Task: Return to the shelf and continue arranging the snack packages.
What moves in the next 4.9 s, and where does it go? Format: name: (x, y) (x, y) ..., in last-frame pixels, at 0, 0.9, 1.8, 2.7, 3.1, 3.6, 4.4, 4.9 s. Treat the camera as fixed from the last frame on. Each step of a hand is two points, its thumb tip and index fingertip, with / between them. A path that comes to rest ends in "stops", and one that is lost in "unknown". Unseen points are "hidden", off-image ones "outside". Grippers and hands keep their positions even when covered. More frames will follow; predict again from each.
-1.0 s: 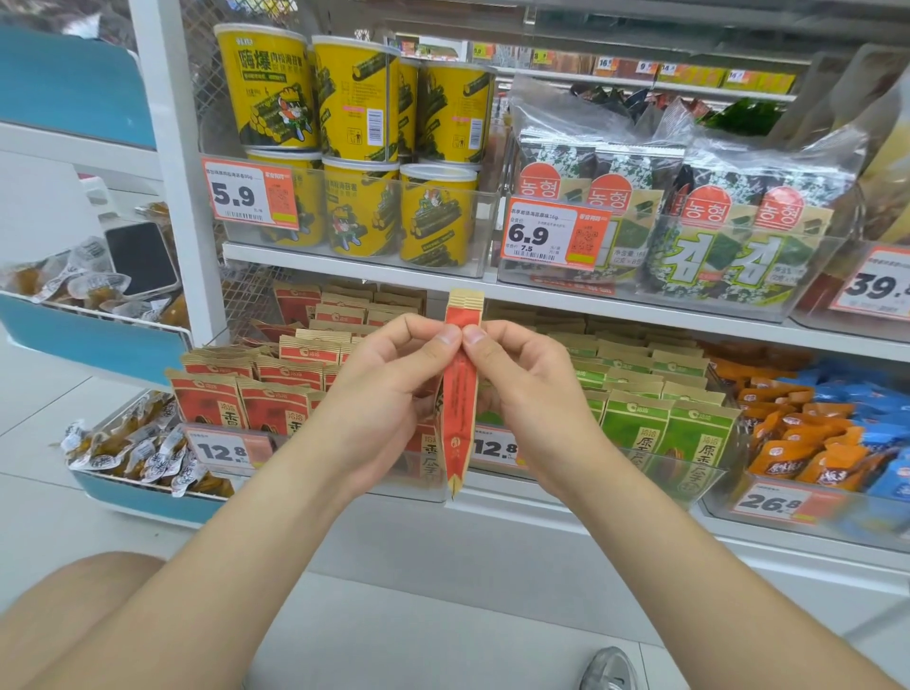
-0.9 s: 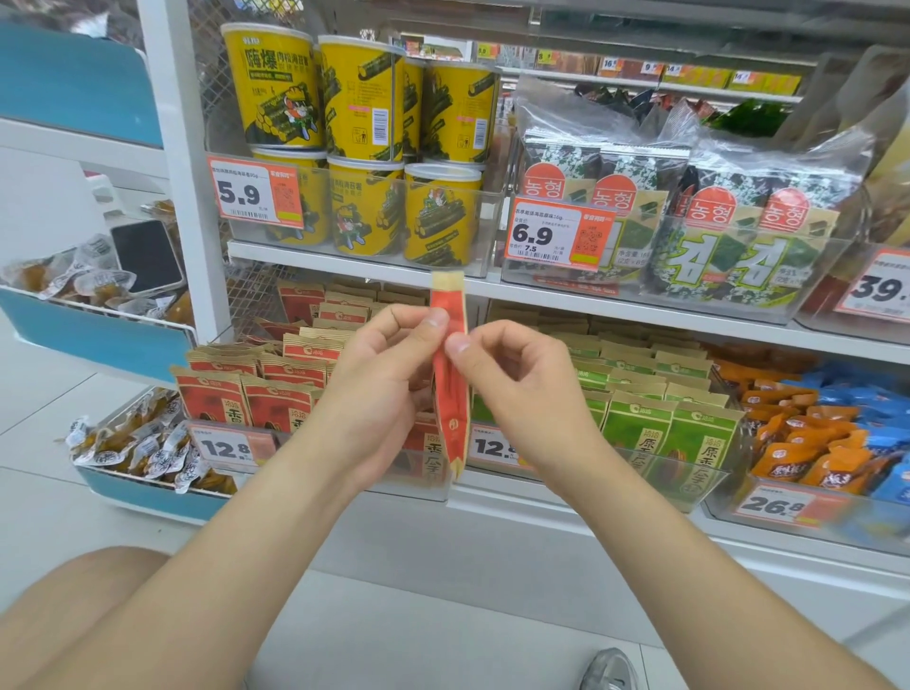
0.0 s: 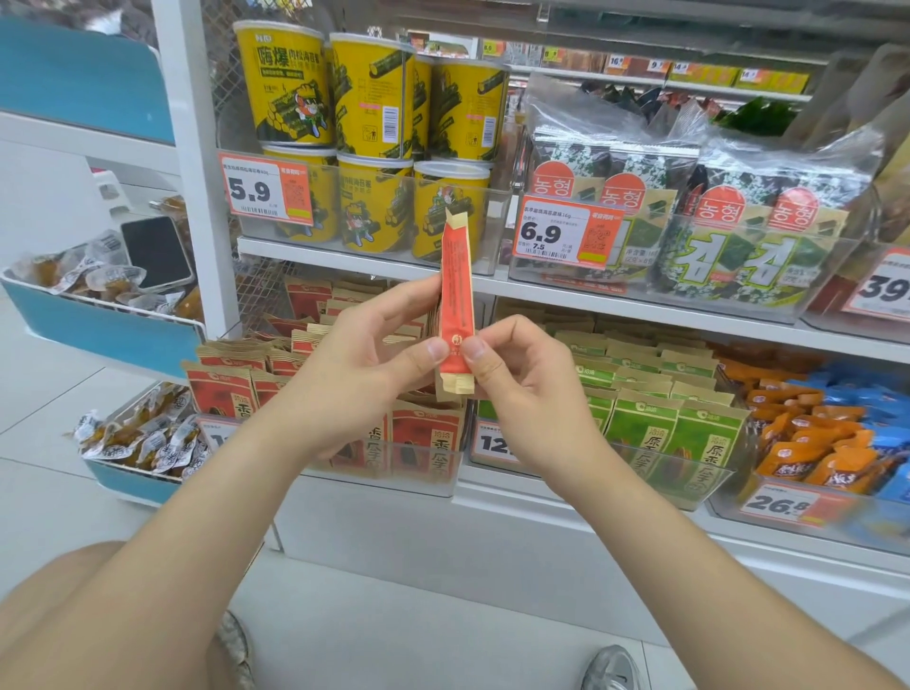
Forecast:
red sunflower seed packet: (456, 304) (484, 385) (490, 325) (441, 324) (437, 344) (431, 334) hidden hidden
left hand: (440, 348)/(451, 279) (450, 373)/(482, 366) (459, 411)/(458, 347) (407, 421)/(385, 376) (405, 417)/(380, 381) (409, 394)/(370, 357) (370, 378)/(375, 326) (339, 385)/(353, 334)
right hand: (467, 345)/(469, 360) (509, 312)/(511, 359) (504, 329)/(541, 309) (467, 329)/(458, 319) (471, 334)/(459, 321) (432, 376)/(438, 374) (426, 383)/(427, 345) (396, 438)/(416, 436)

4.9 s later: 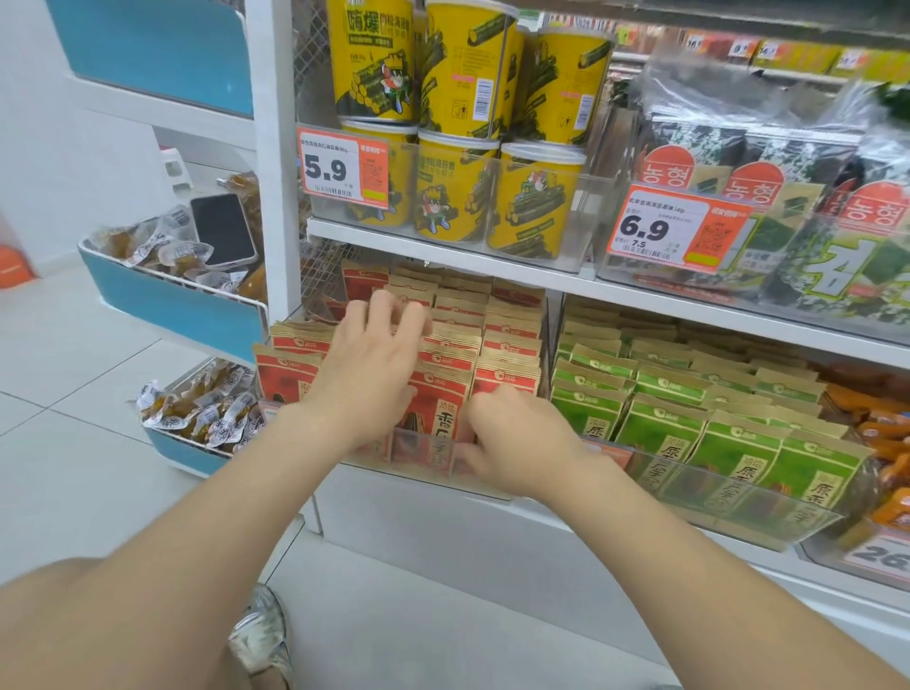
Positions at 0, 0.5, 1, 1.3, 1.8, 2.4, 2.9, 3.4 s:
clear bin of red snack packets: (412, 387) (414, 382) (426, 367) stops
left hand: (403, 381)/(422, 328) (337, 435)/(342, 420) (353, 390)/(365, 378) (362, 365)/(352, 361) (379, 305)/(367, 314) (396, 304)/(383, 314) (405, 294)/(396, 292) (405, 305)/(392, 295)
right hand: (460, 442)/(481, 442) (469, 428)/(481, 429) (485, 408)/(477, 407) (463, 393)/(465, 400) (428, 335)/(439, 302) (438, 321)/(450, 310) (426, 331)/(454, 304) (445, 352)/(463, 305)

